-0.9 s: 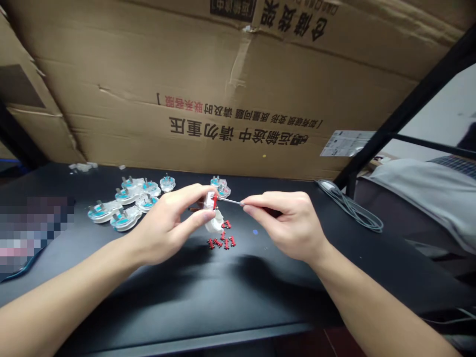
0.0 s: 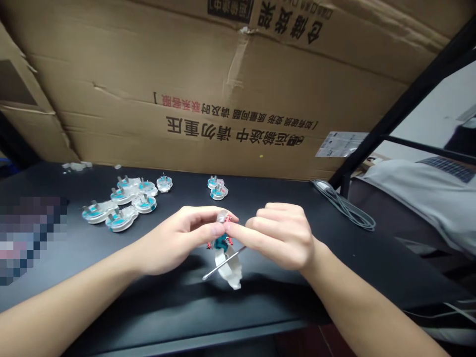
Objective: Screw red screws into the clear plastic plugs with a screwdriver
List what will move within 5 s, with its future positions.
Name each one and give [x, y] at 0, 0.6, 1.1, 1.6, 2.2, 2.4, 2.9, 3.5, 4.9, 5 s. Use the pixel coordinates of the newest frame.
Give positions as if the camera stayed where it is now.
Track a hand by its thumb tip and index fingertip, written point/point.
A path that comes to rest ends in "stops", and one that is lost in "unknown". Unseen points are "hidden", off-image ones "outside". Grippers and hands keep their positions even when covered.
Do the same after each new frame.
screwdriver with red and purple handle: [241, 251] [247, 255] [246, 252] [249, 251] [242, 247] [242, 244] [249, 206] [247, 207] [251, 205] [251, 200]
clear and teal plug with white cover: [225, 246] [228, 256] [231, 254] [232, 254] [225, 227] [223, 223] [218, 217] [215, 217] [201, 198] [201, 197]
red screw clamp piece: [228, 228] [231, 227] [229, 227] [230, 226] [228, 220] [227, 218] [214, 203] [211, 200] [202, 189] [202, 189]
left hand: [229, 225]/[238, 230] [233, 234]/[250, 240] [233, 236]/[241, 244] [233, 235]/[244, 245] [233, 238]/[240, 218] [231, 237]/[233, 222] [213, 209]/[228, 197] [211, 205]/[227, 194] [199, 195]/[208, 177] [201, 196]/[209, 177]
right hand: [239, 232]/[229, 229] [240, 233]/[232, 233] [235, 230]/[229, 231] [237, 228]/[232, 231] [237, 223]/[230, 230] [236, 223]/[229, 229] [253, 204]/[250, 215] [250, 205]/[247, 214] [248, 212]/[256, 203] [254, 206]/[263, 202]

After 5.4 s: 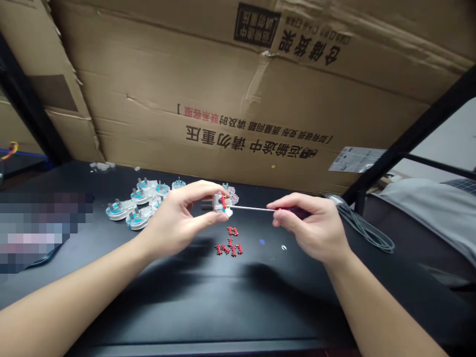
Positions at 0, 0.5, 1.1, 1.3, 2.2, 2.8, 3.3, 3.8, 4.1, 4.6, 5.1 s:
screwdriver with red and purple handle: [269, 209] [270, 216] [270, 212] [269, 213] [265, 215] [253, 202] [239, 227] [238, 222] [240, 216] [233, 221] [231, 228]
clear and teal plug with white cover: [221, 203] [221, 208] [222, 206] [223, 208] [221, 207] [203, 203] [216, 189] stops
clear and teal plug with white cover: [178, 184] [178, 184] [178, 184] [178, 184] [178, 184] [178, 184] [178, 184] [186, 191] [189, 194] [195, 204] [192, 215]
red screw clamp piece: [224, 201] [226, 207] [225, 205] [226, 206] [225, 206] [204, 201] hidden hidden hidden hidden hidden
left hand: [231, 213]/[232, 201] [229, 219]/[232, 210] [227, 215]/[231, 203] [225, 219]/[231, 206] [225, 217]/[230, 206] [215, 205]/[211, 189] [204, 217]/[209, 212] unknown
right hand: [270, 211]/[268, 212] [265, 222]/[267, 220] [269, 213]/[271, 213] [270, 214]/[270, 213] [267, 218]/[262, 218] [255, 204]/[252, 209] [239, 231]/[239, 235] [235, 229]/[231, 227] [241, 223]/[236, 225] [229, 232]/[231, 233] [232, 236]/[230, 238]

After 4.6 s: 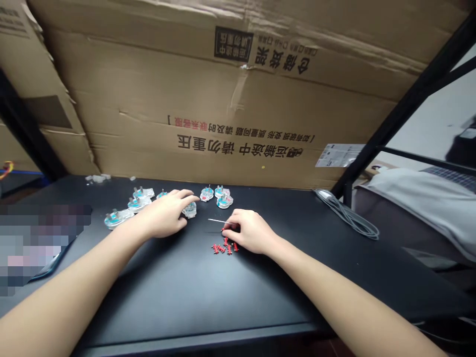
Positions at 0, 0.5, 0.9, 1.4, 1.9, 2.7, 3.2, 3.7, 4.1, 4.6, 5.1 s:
screwdriver with red and purple handle: [227, 222] [225, 229] [227, 228] [258, 211] [254, 205] [250, 214] [249, 218] [254, 213] [255, 209] [256, 212] [249, 213]
clear and teal plug with white cover: [189, 208] [187, 219] [204, 210] [240, 213] [237, 215] [238, 214] [233, 216] stops
red screw clamp piece: [225, 232] [224, 233] [227, 237] [241, 221] [239, 219] [238, 217] [236, 219] stops
left hand: [182, 215]/[199, 200] [189, 221]/[194, 214] [209, 214]/[209, 205] [236, 237]/[239, 211] [238, 238]/[243, 211] [237, 240]/[242, 215] [237, 239]/[241, 216] [237, 238]/[241, 214] [237, 238]/[239, 213] [232, 237]/[241, 214] [235, 237]/[244, 213]
right hand: [224, 233]/[226, 234] [227, 236]/[225, 238] [230, 236]/[230, 238] [237, 218]/[242, 222] [235, 218]/[240, 223] [235, 220]/[240, 226] [235, 219]/[237, 228] [234, 220]/[233, 220] [234, 222]/[233, 221] [236, 222]/[235, 228] [237, 216]/[238, 228]

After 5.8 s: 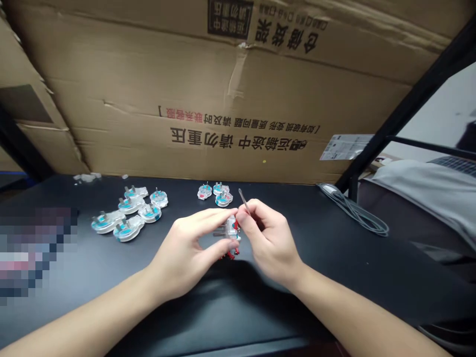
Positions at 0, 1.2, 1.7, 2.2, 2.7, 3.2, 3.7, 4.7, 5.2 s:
screwdriver with red and purple handle: [248, 209] [247, 210] [256, 207] [259, 210] [259, 206] [258, 204] [244, 211] [237, 255] [248, 244]
clear and teal plug with white cover: [231, 228] [222, 227] [214, 213] [211, 211] [212, 213] [212, 215] [205, 208] [221, 249] [230, 244]
red screw clamp piece: [237, 225] [219, 211] [218, 205] [214, 206] [214, 205] [214, 205] [211, 204] [227, 227] [229, 226]
left hand: [238, 242]/[246, 214] [220, 221]/[226, 205] [221, 221]/[223, 202] [216, 220]/[223, 199] [217, 219]/[223, 197] [215, 218]/[223, 204] [212, 218]/[215, 209] [231, 235]/[237, 238] [234, 240]/[242, 234]
right hand: [237, 211]/[238, 228] [245, 209]/[238, 221] [255, 209]/[255, 211] [256, 215]/[264, 202] [261, 206]/[269, 196] [260, 209]/[261, 207] [249, 212]/[242, 216] [234, 233]/[223, 240] [238, 230]/[226, 233]

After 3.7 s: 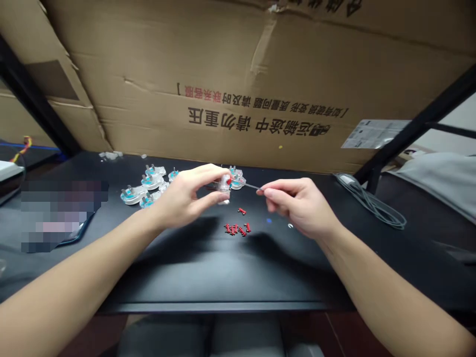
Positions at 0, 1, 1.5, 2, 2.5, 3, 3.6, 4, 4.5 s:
screwdriver with red and purple handle: [260, 189] [253, 226] [266, 217] [268, 211] [264, 215] [260, 223] [272, 193] stops
clear and teal plug with white cover: [225, 184] [239, 221] [247, 217] [248, 206] [243, 204] [245, 209] [244, 205] [243, 204] [236, 195]
red screw clamp piece: [230, 180] [245, 202] [248, 201] [250, 197] [248, 195] [249, 200] [243, 190] [241, 188] [236, 183]
left hand: [231, 193]/[233, 186] [249, 208]/[253, 212] [252, 213]/[259, 209] [255, 213]/[266, 198] [250, 210]/[256, 198] [251, 208]/[256, 210] [242, 194]/[255, 186] [242, 193]/[254, 184] [238, 189]/[244, 177]
right hand: [266, 190]/[258, 194] [252, 208]/[241, 213] [256, 205]/[246, 205] [257, 202]/[251, 205] [256, 203]/[248, 204] [259, 206]/[248, 203] [273, 192]/[265, 195] [275, 190]/[269, 198] [273, 190]/[267, 192]

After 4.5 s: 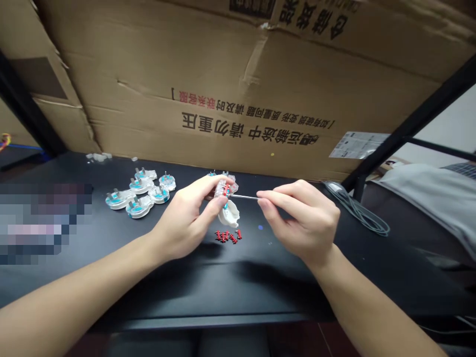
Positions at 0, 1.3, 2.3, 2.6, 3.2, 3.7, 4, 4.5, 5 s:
screwdriver with red and purple handle: [260, 198] [259, 203] [264, 199] [265, 196] [273, 199] [273, 195] [274, 197] [266, 201] [260, 203]
clear and teal plug with white cover: [226, 201] [224, 197] [223, 199] [224, 200] [223, 198] [221, 195] [222, 195] [221, 193] [221, 199]
left hand: [229, 196]/[235, 184] [228, 201]/[231, 187] [228, 195]/[231, 193] [227, 196]/[232, 194] [228, 201]/[232, 190] [226, 199]/[229, 188] [228, 204]/[231, 189] [226, 204]/[229, 189] [225, 211]/[231, 197]
right hand: [263, 198]/[258, 200] [261, 200]/[259, 207] [270, 204]/[263, 204] [274, 204]/[264, 203] [268, 206]/[269, 199] [274, 199]/[280, 197] [275, 200]/[279, 198] [268, 199]/[262, 203] [262, 206]/[256, 210]

